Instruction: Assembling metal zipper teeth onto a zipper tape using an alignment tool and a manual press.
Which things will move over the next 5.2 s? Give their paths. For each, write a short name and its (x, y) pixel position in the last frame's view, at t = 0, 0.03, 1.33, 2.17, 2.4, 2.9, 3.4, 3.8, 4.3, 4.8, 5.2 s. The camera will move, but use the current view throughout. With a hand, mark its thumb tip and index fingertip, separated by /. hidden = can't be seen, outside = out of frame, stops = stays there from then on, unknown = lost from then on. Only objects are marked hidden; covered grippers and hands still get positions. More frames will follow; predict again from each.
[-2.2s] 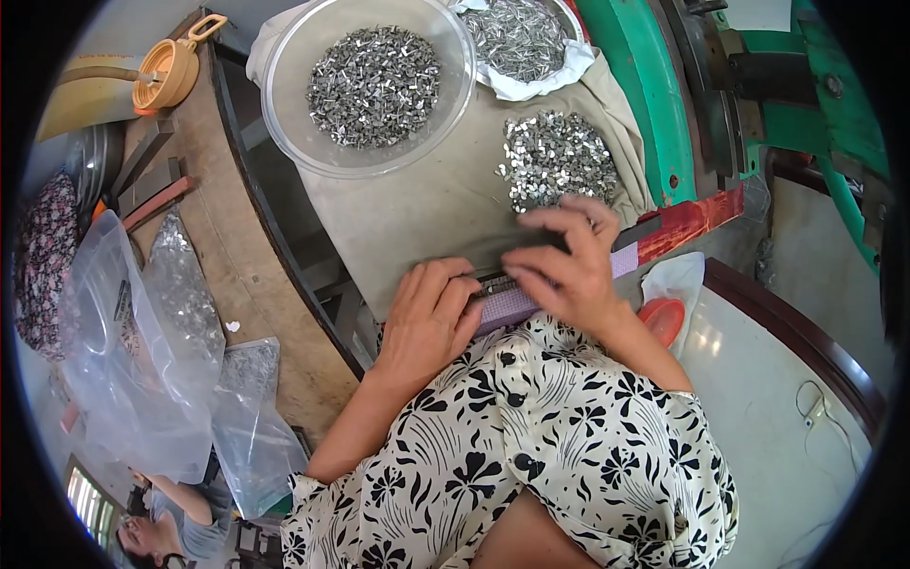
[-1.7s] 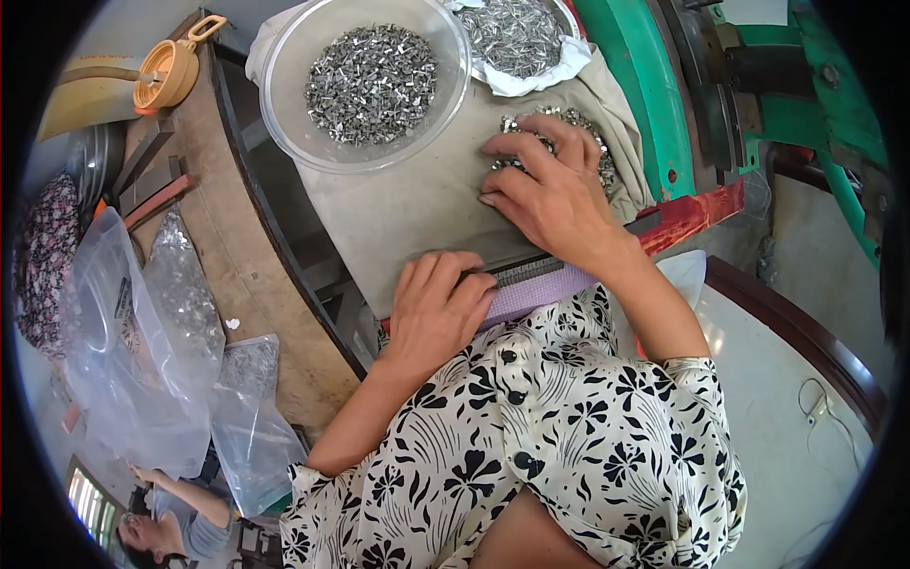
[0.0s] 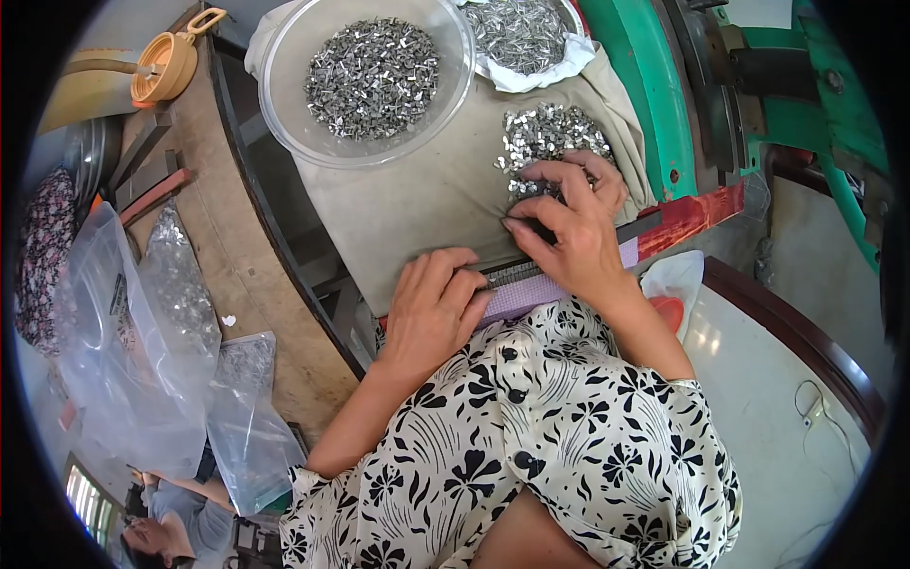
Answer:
left hand: (482, 298)/(474, 282) (482, 298)/(474, 282) (487, 293)/(481, 278) (479, 269)/(486, 257) (484, 266)/(488, 256) (456, 248)/(455, 238) (464, 248)/(458, 238) (484, 292)/(482, 282) (497, 291)/(493, 277) (501, 289)/(501, 274) (502, 292)/(499, 273)
right hand: (520, 226)/(523, 215) (520, 227)/(523, 217) (525, 262)/(526, 251) (524, 273)/(529, 262) (533, 267)/(533, 258) (536, 223)/(540, 214) (545, 252)/(545, 242) (527, 211)/(531, 199) (528, 219)/(535, 211) (541, 246)/(539, 233) (509, 201)/(510, 192)

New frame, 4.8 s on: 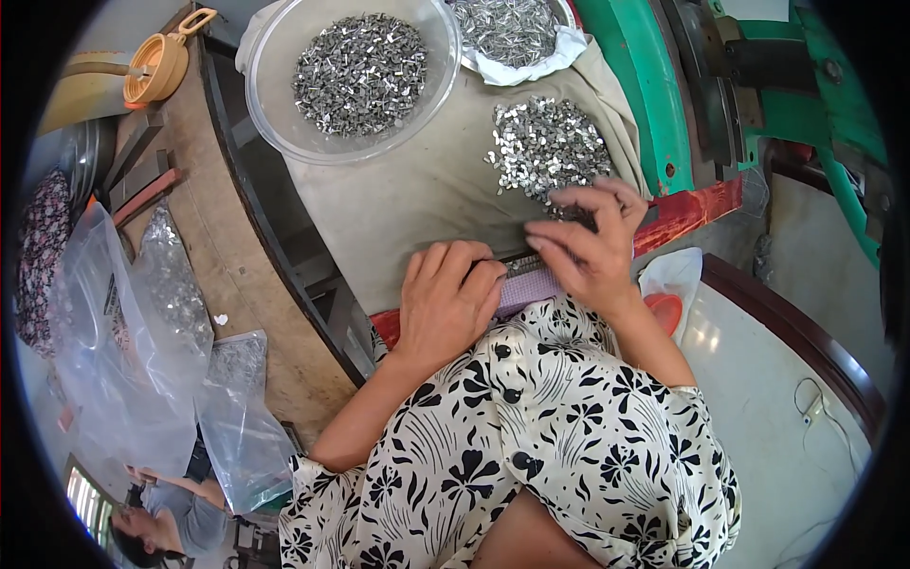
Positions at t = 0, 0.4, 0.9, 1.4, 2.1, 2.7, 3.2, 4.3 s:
right hand: (535, 242)/(532, 228) (502, 197)/(502, 188) (535, 267)/(536, 258) (520, 200)/(515, 186) (523, 210)/(526, 199) (551, 271)/(550, 257) (545, 273)/(544, 263) (545, 214)/(535, 207)

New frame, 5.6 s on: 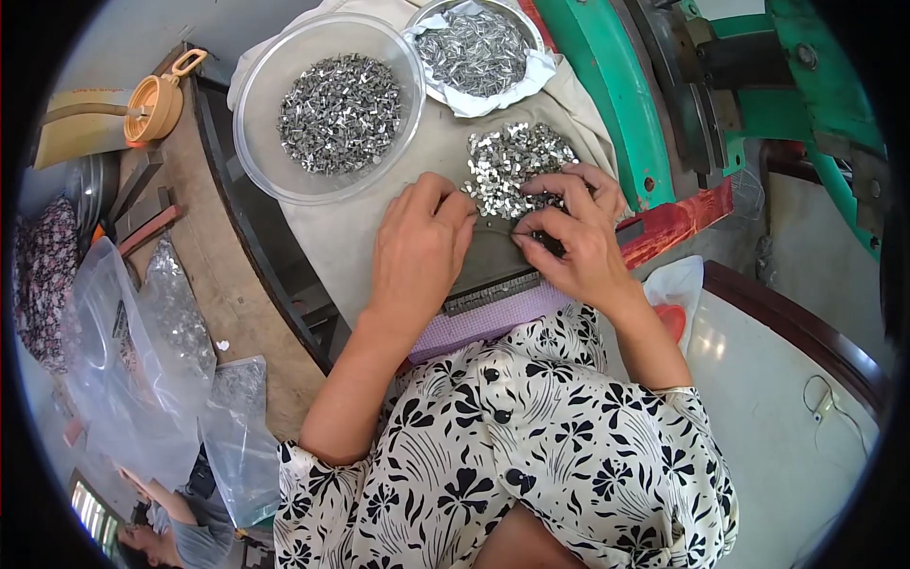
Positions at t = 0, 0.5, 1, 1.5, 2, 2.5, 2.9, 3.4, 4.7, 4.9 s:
dark slotted metal alignment strip: (492, 293) (492, 293) (524, 284) (512, 287) (507, 295) (495, 300) (484, 302) stops
left hand: (463, 221)/(460, 211) (452, 260)/(447, 251) (510, 302)/(508, 288) (497, 310)/(491, 284) (491, 315)/(487, 296) (489, 315)/(481, 295) (474, 256)/(475, 241) (464, 256)/(457, 260) (454, 261)/(449, 251) (456, 275)/(451, 265)
right hand: (526, 240)/(528, 230) (517, 233)/(519, 222) (521, 249)/(530, 239) (512, 240)/(510, 229) (519, 242)/(517, 231) (529, 304)/(529, 295) (524, 309)/(524, 299) (529, 252)/(528, 242) (498, 223)/(491, 215) (499, 223)/(494, 219)

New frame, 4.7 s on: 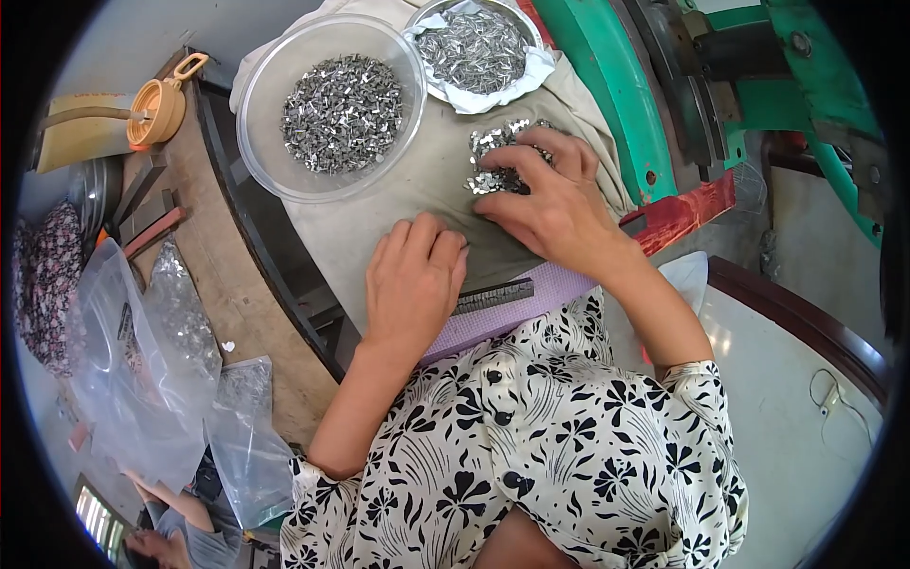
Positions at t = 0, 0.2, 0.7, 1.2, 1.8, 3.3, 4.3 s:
dark slotted metal alignment strip: (489, 297) (489, 297) (520, 286) (526, 285) (490, 297) (480, 299) (504, 293)
left hand: (459, 257)/(454, 247) (461, 270)/(456, 261) (505, 303)/(505, 295) (509, 307)/(508, 298) (461, 256)/(457, 248) (442, 323)/(435, 307) (487, 313)/(484, 297)
right hand: (503, 218)/(496, 210) (504, 218)/(498, 214) (517, 236)/(523, 228) (549, 299)/(551, 285) (539, 303)/(536, 289) (497, 254)/(494, 244) (543, 301)/(542, 289)

